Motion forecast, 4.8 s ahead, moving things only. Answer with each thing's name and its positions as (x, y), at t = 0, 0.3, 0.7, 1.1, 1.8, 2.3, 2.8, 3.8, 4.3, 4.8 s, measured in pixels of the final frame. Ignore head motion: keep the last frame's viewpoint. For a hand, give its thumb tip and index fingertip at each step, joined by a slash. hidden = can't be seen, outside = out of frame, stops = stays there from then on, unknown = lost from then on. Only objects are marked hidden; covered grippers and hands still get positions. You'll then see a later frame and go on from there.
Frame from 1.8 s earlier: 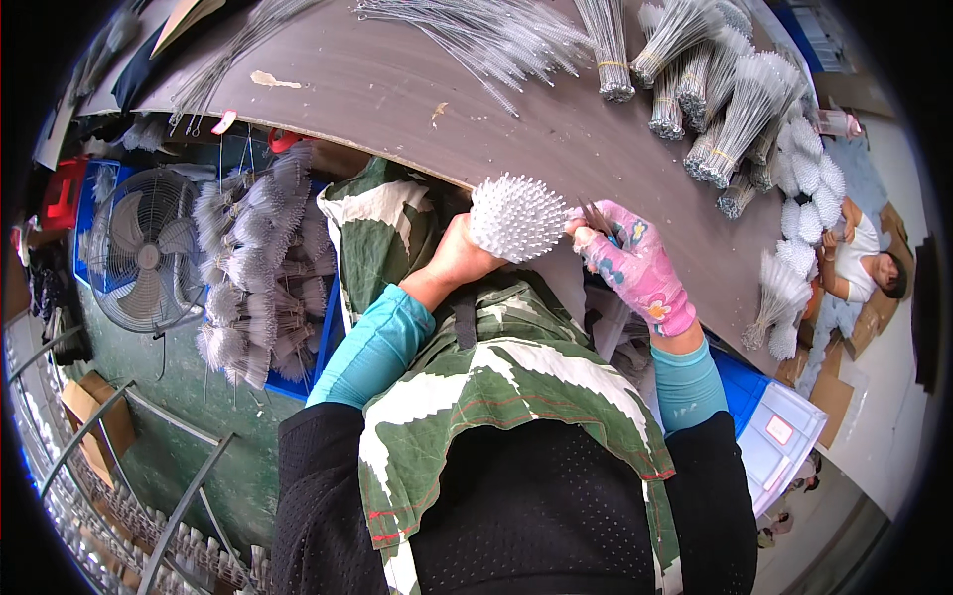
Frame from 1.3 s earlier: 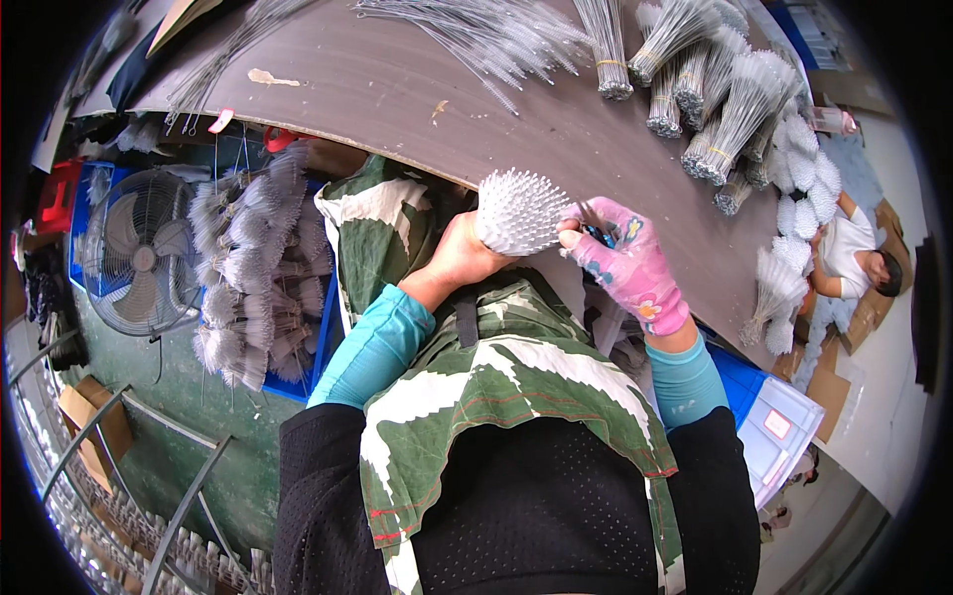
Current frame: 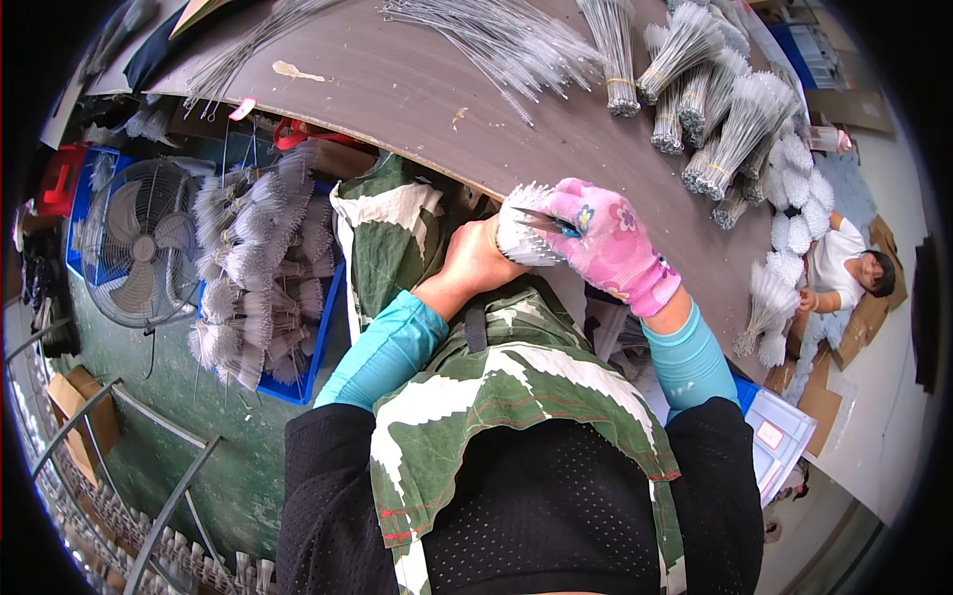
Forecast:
small blue-handled thread snips: (551, 225) (540, 228) (771, 203) (596, 99) (592, 224) (561, 231) (638, 206) (794, 203) (791, 180) (613, 118)
single thin wire brush: hidden hidden hidden hidden hidden hidden (595, 206) (690, 189) (697, 135) hidden
right hand: (546, 235)/(538, 206) (550, 238)/(534, 209) (781, 140)/(781, 129) (602, 50)/(606, 49) (572, 230)/(572, 218) (562, 245)/(559, 216) (636, 192)/(637, 179) (804, 162)/(796, 152) (830, 167)/(825, 173) (625, 59)/(621, 61)

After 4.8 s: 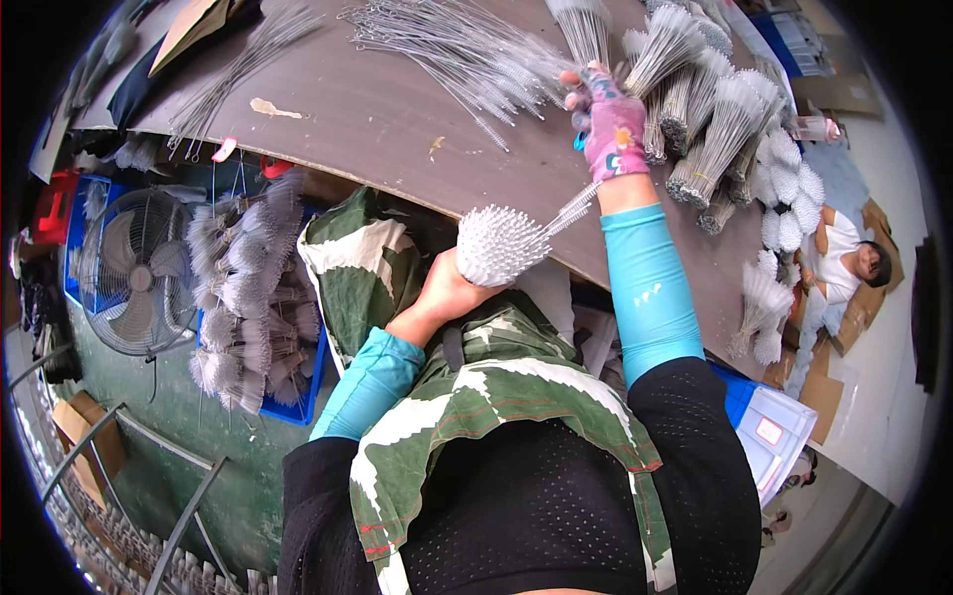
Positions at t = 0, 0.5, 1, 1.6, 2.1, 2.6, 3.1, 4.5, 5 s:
bundle of white-bristled wire brushes: (500, 245) (497, 242) (492, 240) (483, 244) (496, 244) (501, 249) (495, 249) (497, 267) (497, 258)
small blue-handled thread snips: (584, 131) (571, 175) (553, 232) (502, 260) (781, 231) (658, 239) (580, 248) (574, 254) (568, 259)
single thin wire brush: hidden hidden hidden hidden (683, 101) (531, 69) hidden hidden hidden
left hand: (511, 283)/(507, 251) (514, 287)/(506, 244) (513, 285)/(504, 244) (513, 284)/(505, 247) (512, 286)/(502, 243) (515, 287)/(506, 243) (509, 285)/(506, 240) (495, 267)/(496, 241) (503, 278)/(509, 246)
right hand: (592, 69)/(589, 72) (504, 168)/(505, 162) (528, 233)/(531, 214) (508, 267)/(497, 242) (816, 169)/(817, 153) (591, 91)/(594, 80) (568, 247)/(561, 231) (584, 238)/(562, 235) (547, 292)/(546, 207)

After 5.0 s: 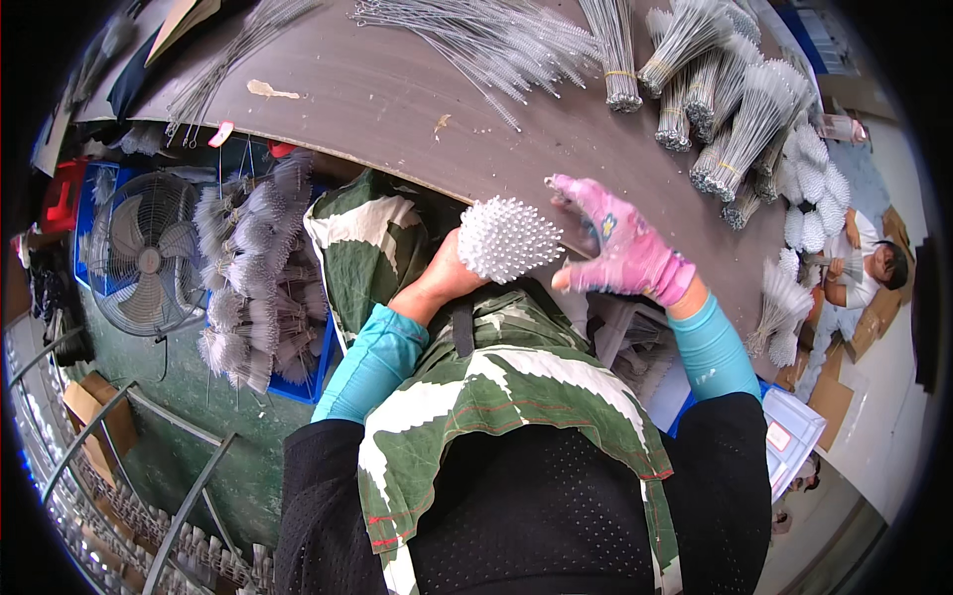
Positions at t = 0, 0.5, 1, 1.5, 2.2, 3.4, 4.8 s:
bundle of white-bristled wire brushes: (508, 239) (521, 246) (519, 258) stops
small blue-handled thread snips: (581, 244) (568, 266) (594, 259) (586, 250) (580, 247) (576, 259) (559, 258)
right hand: (558, 278)/(559, 187) (518, 281)/(551, 217) (581, 272)/(583, 232) (570, 269)/(578, 245) (569, 270)/(576, 244) (571, 249)/(588, 269) (554, 255)/(582, 271)

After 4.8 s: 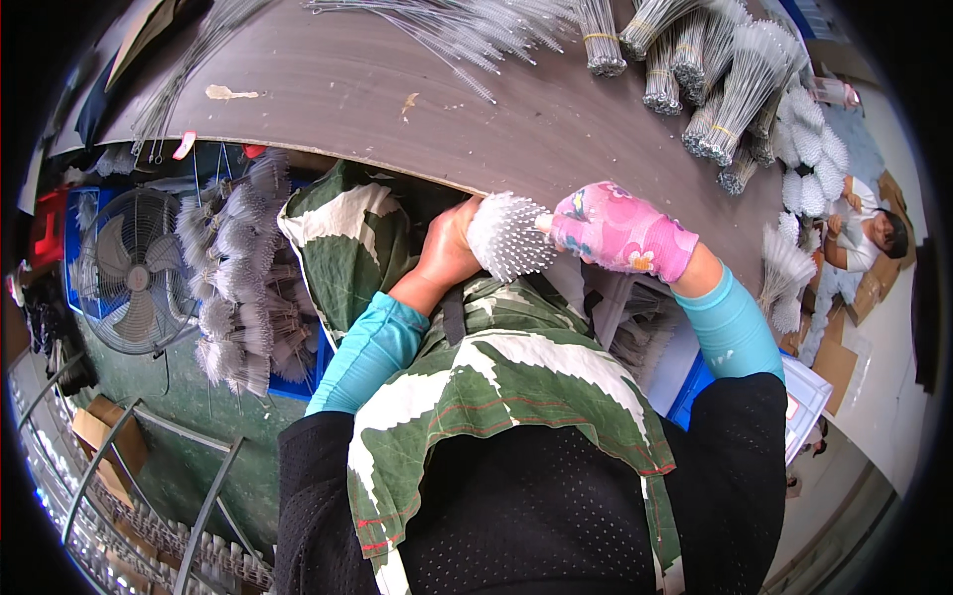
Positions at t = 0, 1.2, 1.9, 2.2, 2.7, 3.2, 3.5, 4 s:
bundle of white-bristled wire brushes: (512, 237) (500, 216) (471, 215) (471, 223) (461, 228) (449, 227) (456, 230) (466, 218)
small blue-handled thread snips: (549, 232) (577, 231) (554, 217) (543, 207) (550, 217) (564, 214) (551, 217) (532, 244)
left hand: (512, 241)/(501, 208) (514, 244)/(528, 213) (491, 242)/(504, 205) (500, 278)/(484, 208) (496, 282)/(477, 209) (480, 267)/(466, 206) (482, 270)/(468, 206) (496, 241)/(496, 193)
right hand: (544, 229)/(575, 243) (587, 221)/(577, 251) (533, 259)/(516, 202) (525, 238)/(506, 188) (525, 247)/(512, 207) (541, 235)/(530, 204) (540, 251)/(524, 183) (478, 268)/(508, 190)

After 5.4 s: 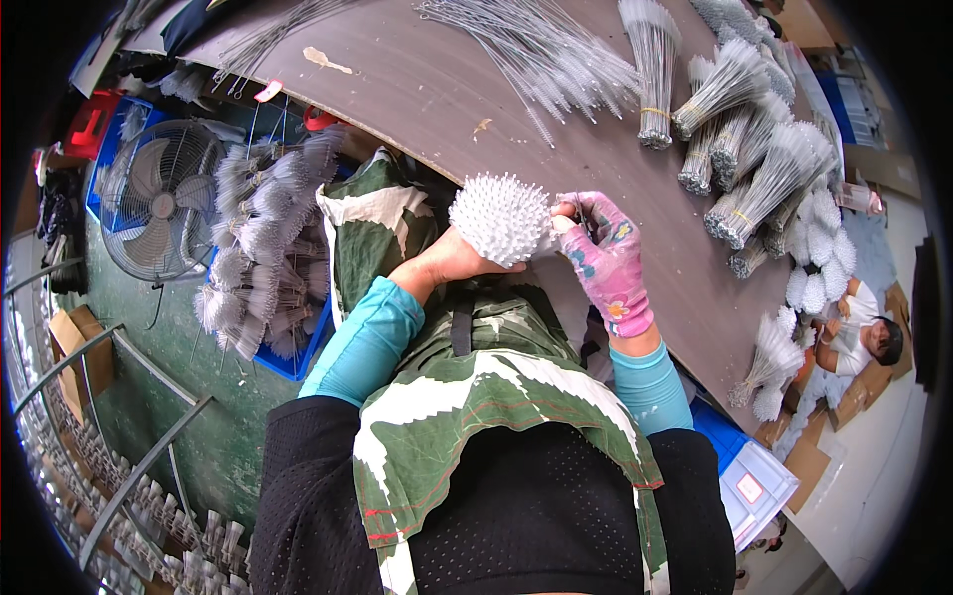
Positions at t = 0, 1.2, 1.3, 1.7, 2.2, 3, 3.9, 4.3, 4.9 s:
bundle of white-bristled wire brushes: (500, 219) (508, 219) (510, 220) (514, 218) (495, 244) (499, 254) (484, 262) stops
small blue-handled thread snips: (585, 223) (597, 219) (601, 223) (597, 245) (580, 263) (584, 283) (555, 311) (548, 306) (547, 306)
left hand: (518, 271)/(536, 218) (515, 264)/(518, 210) (517, 260)/(522, 210) (519, 258)/(526, 211) (497, 251)/(514, 221) (500, 256)/(516, 229) (474, 269)/(488, 249) stops
right hand: (558, 226)/(559, 208) (574, 228)/(570, 216) (578, 229)/(573, 218) (565, 252)/(577, 217) (542, 271)/(549, 230) (552, 288)/(560, 247) (553, 300)/(550, 323) (548, 302)/(546, 322) (546, 300)/(542, 322)

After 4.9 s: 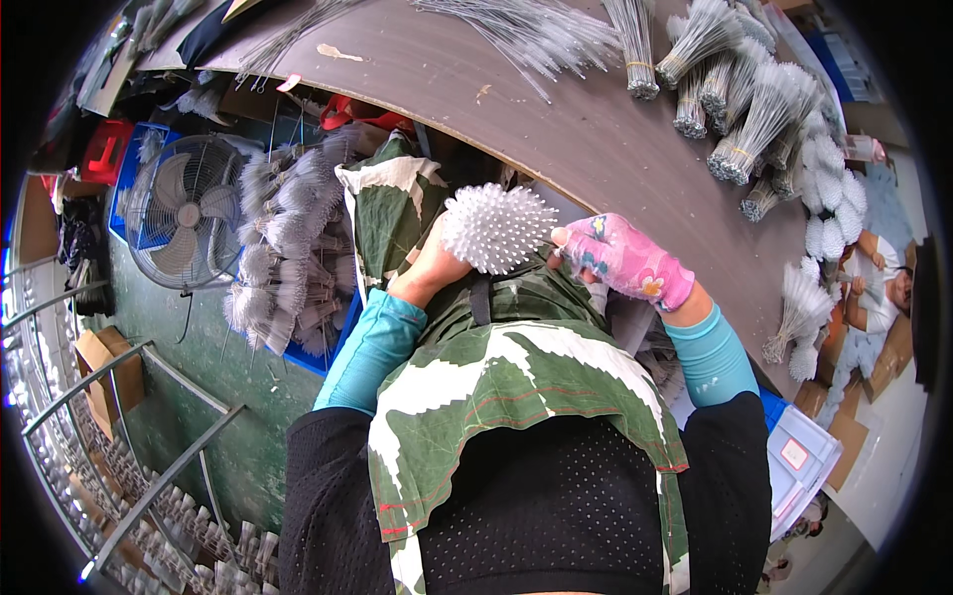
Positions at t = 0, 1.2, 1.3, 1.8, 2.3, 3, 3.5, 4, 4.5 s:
bundle of white-bristled wire brushes: (499, 228) (502, 231) (503, 231) (493, 218) (448, 152) (191, 209) (187, 252) (186, 252) (189, 275)
small blue-handled thread snips: (560, 248) (558, 251) (561, 249) (563, 253) (575, 128) (242, 84) (228, 79) (190, 124) (243, 89)
left hand: (494, 239)/(501, 215) (498, 243)/(506, 216) (497, 242)/(505, 214) (501, 233)/(517, 210) (498, 190)/(496, 132) (258, 199)/(225, 179) (247, 226)/(221, 209) (252, 224)/(226, 213) (242, 242)/(224, 229)
right hand: (557, 239)/(559, 267) (556, 248)/(570, 260) (559, 246)/(568, 262) (564, 243)/(564, 268) (527, 162)/(522, 94) (222, 148)/(204, 117) (212, 126)/(184, 115) (178, 172)/(148, 154) (241, 119)/(191, 116)

